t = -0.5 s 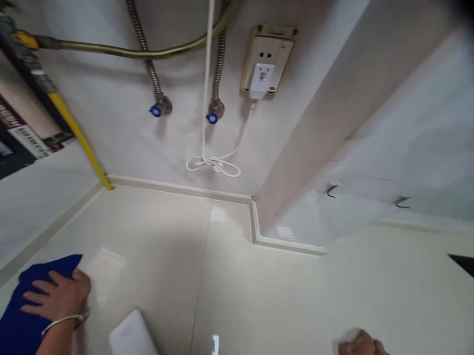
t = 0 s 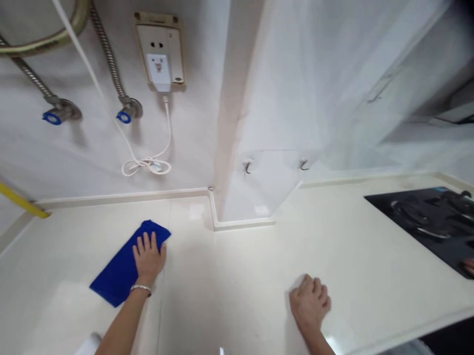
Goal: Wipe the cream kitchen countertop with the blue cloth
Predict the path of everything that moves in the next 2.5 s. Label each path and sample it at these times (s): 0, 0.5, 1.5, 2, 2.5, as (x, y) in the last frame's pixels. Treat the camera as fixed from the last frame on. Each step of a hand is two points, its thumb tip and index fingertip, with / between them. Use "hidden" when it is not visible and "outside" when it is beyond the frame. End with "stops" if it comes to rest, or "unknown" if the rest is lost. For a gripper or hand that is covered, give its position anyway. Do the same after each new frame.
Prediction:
blue cloth: (127, 264) (218, 294) (283, 319) (258, 301) (212, 298)
left hand: (162, 245)/(151, 234) (250, 306)/(245, 277) (241, 340)/(247, 315) outside/(213, 342) outside/(211, 349)
right hand: (299, 289)/(308, 276) (302, 290)/(305, 276) (301, 320)/(290, 302) (261, 320)/(243, 305) (202, 325)/(188, 302)

